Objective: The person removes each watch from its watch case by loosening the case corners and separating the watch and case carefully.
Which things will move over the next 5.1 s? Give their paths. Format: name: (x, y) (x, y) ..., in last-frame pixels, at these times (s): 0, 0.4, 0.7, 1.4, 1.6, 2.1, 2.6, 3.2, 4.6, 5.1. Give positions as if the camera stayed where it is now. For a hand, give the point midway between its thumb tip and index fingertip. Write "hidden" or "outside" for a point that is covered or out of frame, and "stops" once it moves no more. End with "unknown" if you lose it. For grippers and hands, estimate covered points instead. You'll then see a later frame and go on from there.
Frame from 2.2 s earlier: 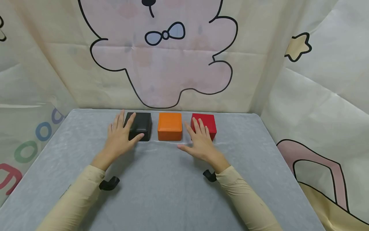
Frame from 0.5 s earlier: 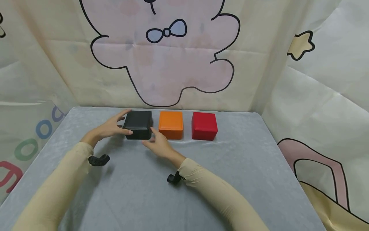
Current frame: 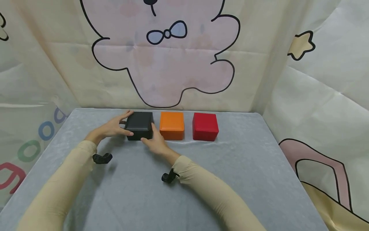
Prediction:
left hand: (135, 122) (135, 121) (135, 121) (135, 119) (135, 118) (135, 116) (135, 112) (135, 106) (129, 102) (129, 112)

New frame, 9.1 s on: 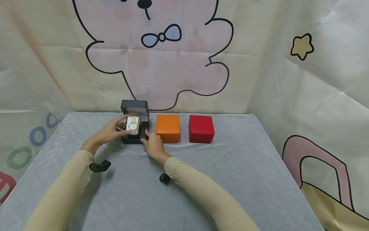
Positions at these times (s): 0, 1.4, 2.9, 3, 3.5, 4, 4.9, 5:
cream-strap wristwatch: (133, 126) (133, 133) (148, 144) (149, 145) (157, 147) (160, 149) stops
white watch cushion: (132, 125) (131, 133) (146, 144) (148, 145) (155, 147) (158, 148) stops
left hand: (132, 122) (132, 130) (146, 143) (147, 143) (155, 146) (159, 147) stops
right hand: (144, 134) (144, 139) (157, 142) (157, 143) (157, 145) (158, 148) stops

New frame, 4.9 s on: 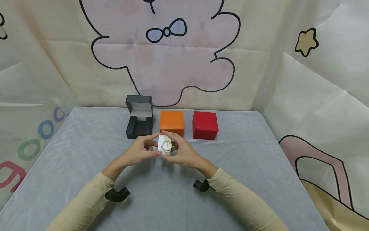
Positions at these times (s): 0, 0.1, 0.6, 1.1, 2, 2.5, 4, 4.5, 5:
right hand: (164, 144) (163, 145) (164, 148) (165, 145) (165, 145) (167, 146) (168, 142) (169, 138) (169, 138)

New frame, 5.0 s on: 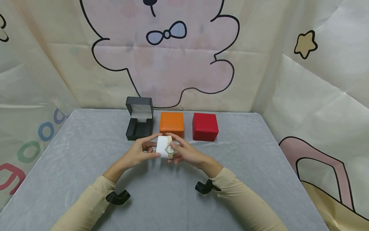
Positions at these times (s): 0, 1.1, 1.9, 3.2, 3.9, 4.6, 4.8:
cream-strap wristwatch: (170, 148) (171, 149) (172, 147) (180, 141) (177, 142) (171, 142) (169, 142)
white watch cushion: (164, 146) (165, 146) (165, 144) (156, 142) (147, 140) (139, 133) (137, 132)
left hand: (163, 144) (164, 144) (163, 142) (155, 140) (146, 138) (137, 131) (135, 130)
right hand: (169, 139) (172, 141) (173, 139) (183, 138) (181, 133) (174, 134) (172, 135)

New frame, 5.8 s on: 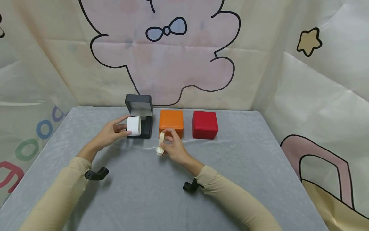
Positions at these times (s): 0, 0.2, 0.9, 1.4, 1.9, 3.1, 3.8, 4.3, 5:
cream-strap wristwatch: (160, 146) (158, 147) (151, 153) (142, 157) (134, 160) (131, 163) stops
right hand: (163, 139) (161, 140) (154, 146) (144, 151) (135, 155) (132, 159) (133, 158) (138, 154) (149, 149)

